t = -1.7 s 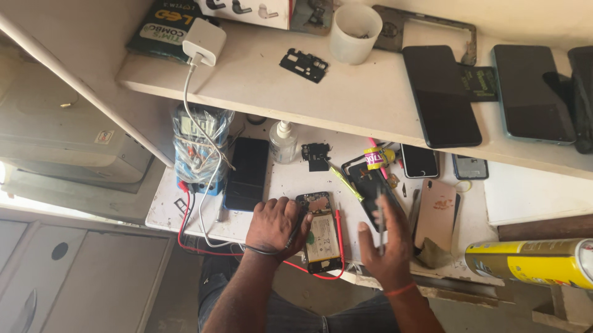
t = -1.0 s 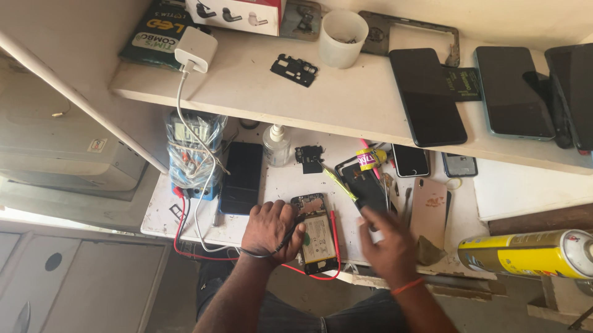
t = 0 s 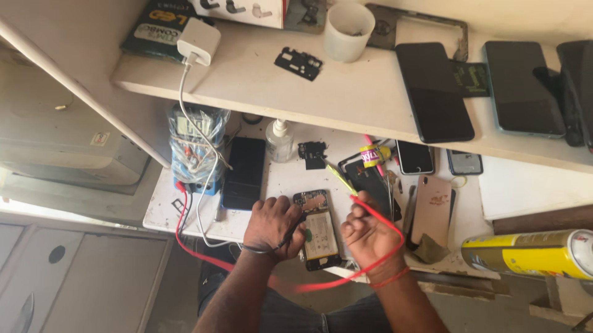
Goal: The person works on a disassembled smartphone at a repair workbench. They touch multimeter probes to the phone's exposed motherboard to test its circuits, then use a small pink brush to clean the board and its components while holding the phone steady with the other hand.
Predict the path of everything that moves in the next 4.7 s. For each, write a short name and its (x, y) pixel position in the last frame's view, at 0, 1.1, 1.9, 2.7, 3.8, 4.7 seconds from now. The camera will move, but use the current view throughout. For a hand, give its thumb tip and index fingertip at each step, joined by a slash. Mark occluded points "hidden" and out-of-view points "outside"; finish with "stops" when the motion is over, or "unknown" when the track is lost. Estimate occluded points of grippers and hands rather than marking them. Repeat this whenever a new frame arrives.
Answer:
red multimeter probe: (369, 209) (338, 224) (337, 224) (337, 224) (335, 229) (334, 229)
right hand: (373, 211)/(363, 195) (327, 218)/(327, 210) (325, 219)/(326, 211) (326, 218)/(326, 212) (326, 224)/(326, 218) (324, 222)/(326, 217)

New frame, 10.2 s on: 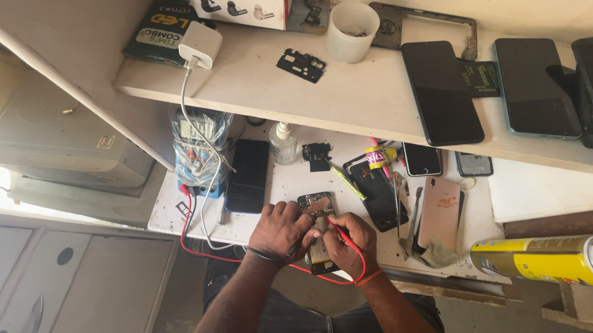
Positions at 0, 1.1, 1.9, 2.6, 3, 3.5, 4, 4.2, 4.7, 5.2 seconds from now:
left hand: (320, 233)/(305, 224) (316, 231)/(306, 222) (316, 228)/(307, 220) (312, 228)/(299, 223) (309, 228)/(299, 224) stops
right hand: (331, 225)/(334, 221) (330, 225)/(332, 220) (331, 224)/(333, 219) (332, 227)/(333, 222) (330, 228)/(331, 221) (327, 228)/(328, 219) (344, 224)/(345, 215) (342, 222)/(343, 217) stops

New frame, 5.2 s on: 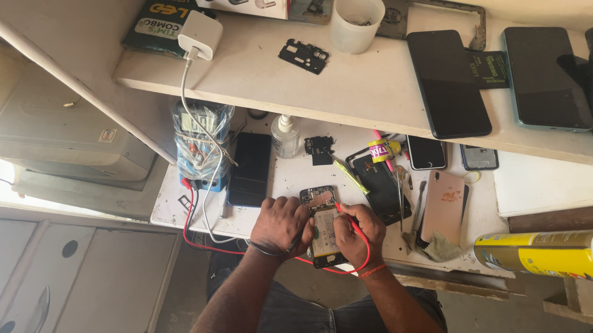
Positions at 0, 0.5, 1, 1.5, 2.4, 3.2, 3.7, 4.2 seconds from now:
red multimeter probe: (350, 220) (350, 220) (349, 220) (353, 216) (292, 279) hidden hidden hidden
black multimeter probe: (298, 238) (298, 237) (298, 237) (299, 237) (253, 263) hidden hidden hidden
left hand: (310, 222)/(302, 215) (311, 221)/(302, 215) (310, 222)/(303, 215) (311, 221)/(302, 216) (248, 258)/(274, 270) (307, 214)/(296, 196) (308, 220)/(295, 198) (309, 220)/(296, 201)
right hand: (344, 213)/(344, 208) (345, 213)/(344, 208) (343, 214)/(343, 207) (343, 208)/(349, 201) (312, 292)/(297, 283) (340, 217)/(335, 204) (336, 219)/(329, 205) (334, 221)/(327, 208)

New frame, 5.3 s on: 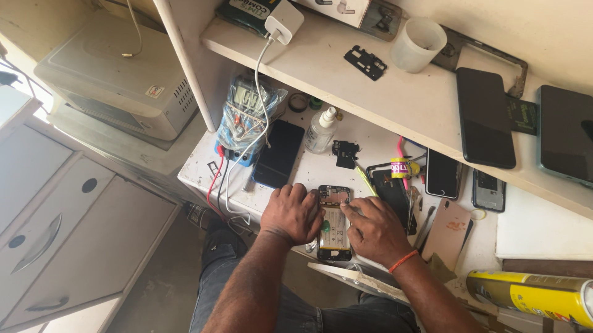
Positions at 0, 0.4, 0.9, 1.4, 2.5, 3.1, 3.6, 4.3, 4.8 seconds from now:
right hand: (355, 226)/(345, 206) (355, 221)/(343, 208) (359, 216)/(344, 209) (357, 214)/(343, 208) (362, 212)/(346, 211) (363, 209)/(345, 210) (358, 205)/(343, 211) (350, 217)/(349, 205) (348, 220)/(342, 207)

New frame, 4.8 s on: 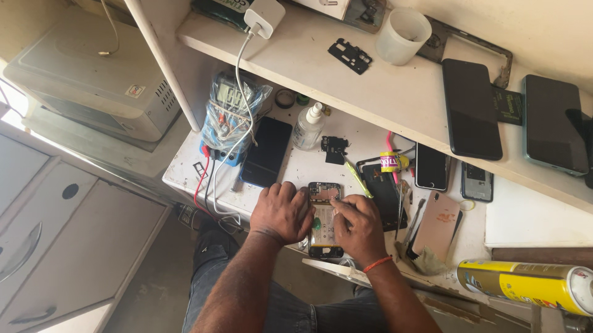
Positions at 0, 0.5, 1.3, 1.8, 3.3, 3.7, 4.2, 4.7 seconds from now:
small thin cleaning tool: (335, 204) (335, 206) (331, 200) (330, 204) (346, 210) (345, 212) (349, 211) (402, 198)
right hand: (339, 215)/(333, 202) (340, 214)/(333, 204) (342, 208)/(336, 208) (328, 205)/(338, 203) (344, 208)/(347, 200) (345, 213)/(343, 202) (352, 218)/(348, 202) (398, 208)/(404, 200)

